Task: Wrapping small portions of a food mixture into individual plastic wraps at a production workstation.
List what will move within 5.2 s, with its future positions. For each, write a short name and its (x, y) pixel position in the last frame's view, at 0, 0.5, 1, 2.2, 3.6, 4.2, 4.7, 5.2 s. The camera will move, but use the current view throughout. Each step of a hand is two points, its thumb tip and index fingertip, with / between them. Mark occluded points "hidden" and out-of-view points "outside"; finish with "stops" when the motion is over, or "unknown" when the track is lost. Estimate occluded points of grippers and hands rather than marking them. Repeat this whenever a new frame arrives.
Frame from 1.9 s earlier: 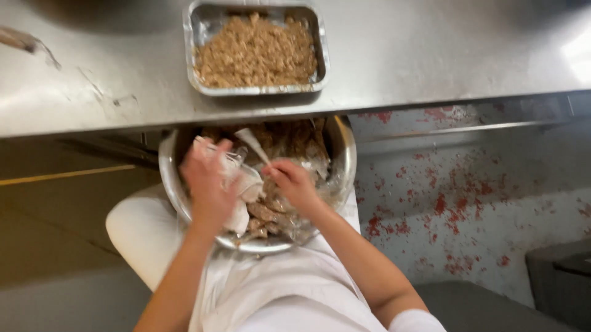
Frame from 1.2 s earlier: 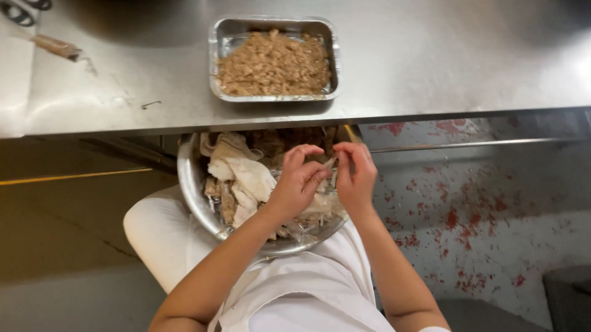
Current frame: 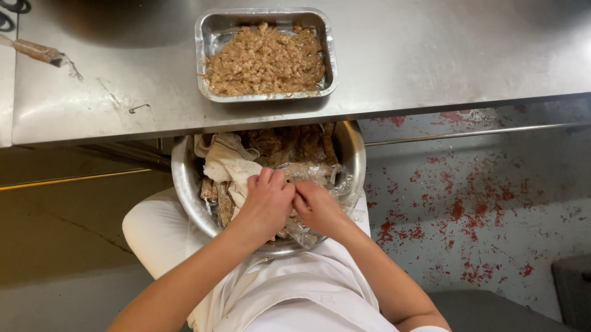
white cloth: (231, 168) (231, 168) (231, 168) (231, 168) (231, 168) (231, 168) (237, 184) (225, 180)
plastic-wrapped food portion: (293, 191) (378, 177) (280, 188) (284, 175) (284, 195) (269, 222) (278, 218) (243, 211)
left hand: (290, 200)/(286, 199) (271, 110)/(266, 76) (272, 185)/(278, 191) (187, 153)/(194, 156) (290, 190)/(290, 189) (271, 222)/(268, 215) (250, 188)/(248, 179) (212, 184)/(211, 179)
right hand: (293, 196)/(295, 202) (373, 176)/(371, 184) (288, 169)/(287, 173) (293, 165)/(294, 167) (291, 191)/(285, 188) (270, 220)/(271, 216) (279, 205)/(271, 209) (243, 209)/(241, 216)

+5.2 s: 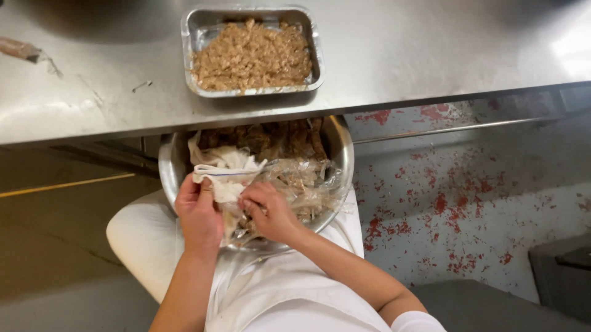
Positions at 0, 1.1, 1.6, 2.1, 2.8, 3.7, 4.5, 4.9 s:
plastic-wrapped food portion: hidden (288, 193) (282, 195) (290, 190) (282, 183) (270, 196) (272, 200) (261, 196)
left hand: (210, 177)/(209, 173) (287, 148)/(297, 153) (217, 146)/(217, 131) (286, 194)/(283, 189) (282, 182)/(291, 189) (269, 200)/(267, 199) (225, 167)/(220, 158) (243, 182)/(245, 190)
right hand: (242, 201)/(240, 208) (285, 161)/(277, 148) (279, 186)/(276, 190) (293, 192)/(296, 201) (273, 177)/(278, 174) (274, 191)/(272, 183) (271, 189)/(264, 193) (259, 196)/(256, 196)

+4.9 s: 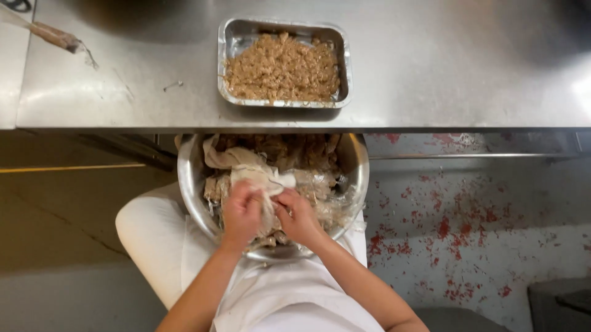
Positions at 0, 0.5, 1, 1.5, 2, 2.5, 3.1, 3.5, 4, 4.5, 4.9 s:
white cloth: (256, 178) (238, 181) stops
plastic-wrapped food portion: hidden (332, 145) (321, 165) (294, 206) (298, 200) (404, 212) (295, 186) (289, 199) (294, 205) (288, 208) (288, 215)
left hand: (260, 190)/(261, 198) (260, 183)/(267, 165) (317, 171)/(322, 172) (272, 145)/(279, 164) (294, 201)/(289, 198) (263, 83)/(254, 82) (293, 183)/(295, 197) (292, 183)/(292, 185) (256, 109)/(269, 82) (288, 203)/(290, 199) (287, 213)/(287, 209)
right hand: (273, 205)/(271, 204) (316, 154)/(329, 158) (336, 153)/(321, 149) (293, 191)/(288, 200) (296, 198)/(297, 205) (409, 193)/(398, 201) (284, 178)/(289, 181) (276, 202)/(278, 198) (304, 201)/(304, 196) (290, 202)/(287, 199) (291, 211)/(294, 203)

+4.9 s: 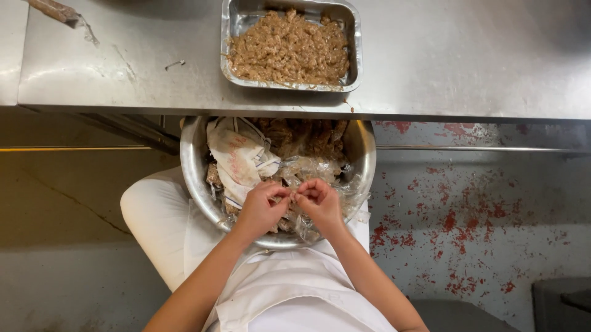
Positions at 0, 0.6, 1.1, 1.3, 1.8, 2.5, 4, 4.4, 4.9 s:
white cloth: (240, 159) (247, 167) (258, 173) (244, 176) (230, 156) stops
plastic-wrapped food portion: (292, 201) (297, 200) (288, 203) (220, 174) outside hidden hidden hidden hidden
plastic-wrapped food portion: hidden hidden hidden hidden hidden hidden (300, 213) (311, 197) (382, 183)
left hand: (291, 200)/(291, 195) (255, 166)/(252, 156) (283, 193)/(288, 200) (218, 163)/(228, 152) outside (346, 115)/(357, 73) (276, 150)/(283, 168) (305, 192)/(315, 175) (299, 127)/(301, 122)
right hand: (295, 197)/(298, 189) (295, 187)/(288, 188) (285, 201)/(287, 208) (320, 186)/(314, 189) (340, 183)/(332, 179) (342, 196)/(337, 191) (304, 198)/(297, 202) (305, 185)/(301, 193) (381, 182)/(371, 186)

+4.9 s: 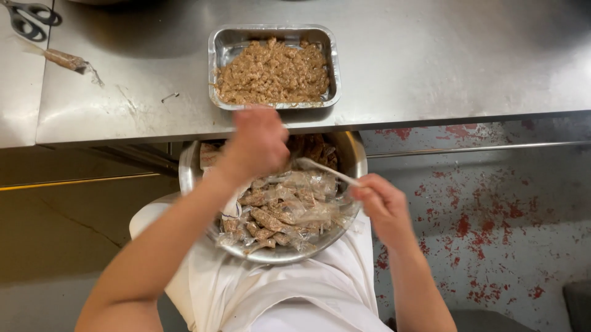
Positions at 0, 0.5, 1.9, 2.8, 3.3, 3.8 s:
white cloth: (220, 180) (220, 180) (220, 180) (257, 181) (220, 209) (220, 209)
plastic-wrapped food portion: (361, 189) (282, 194) (270, 214) (274, 204) (268, 189) hidden
left hand: (280, 143)/(282, 138) (279, 191)/(288, 195) (265, 210)/(269, 207) (256, 189)/(261, 186) (279, 206)/(278, 178) (288, 182)/(287, 160)
right hand: (360, 188)/(351, 192) (288, 194)/(288, 198) (272, 212)/(267, 207) (268, 207)/(265, 204) (293, 172)/(282, 163) (326, 151)/(317, 156)

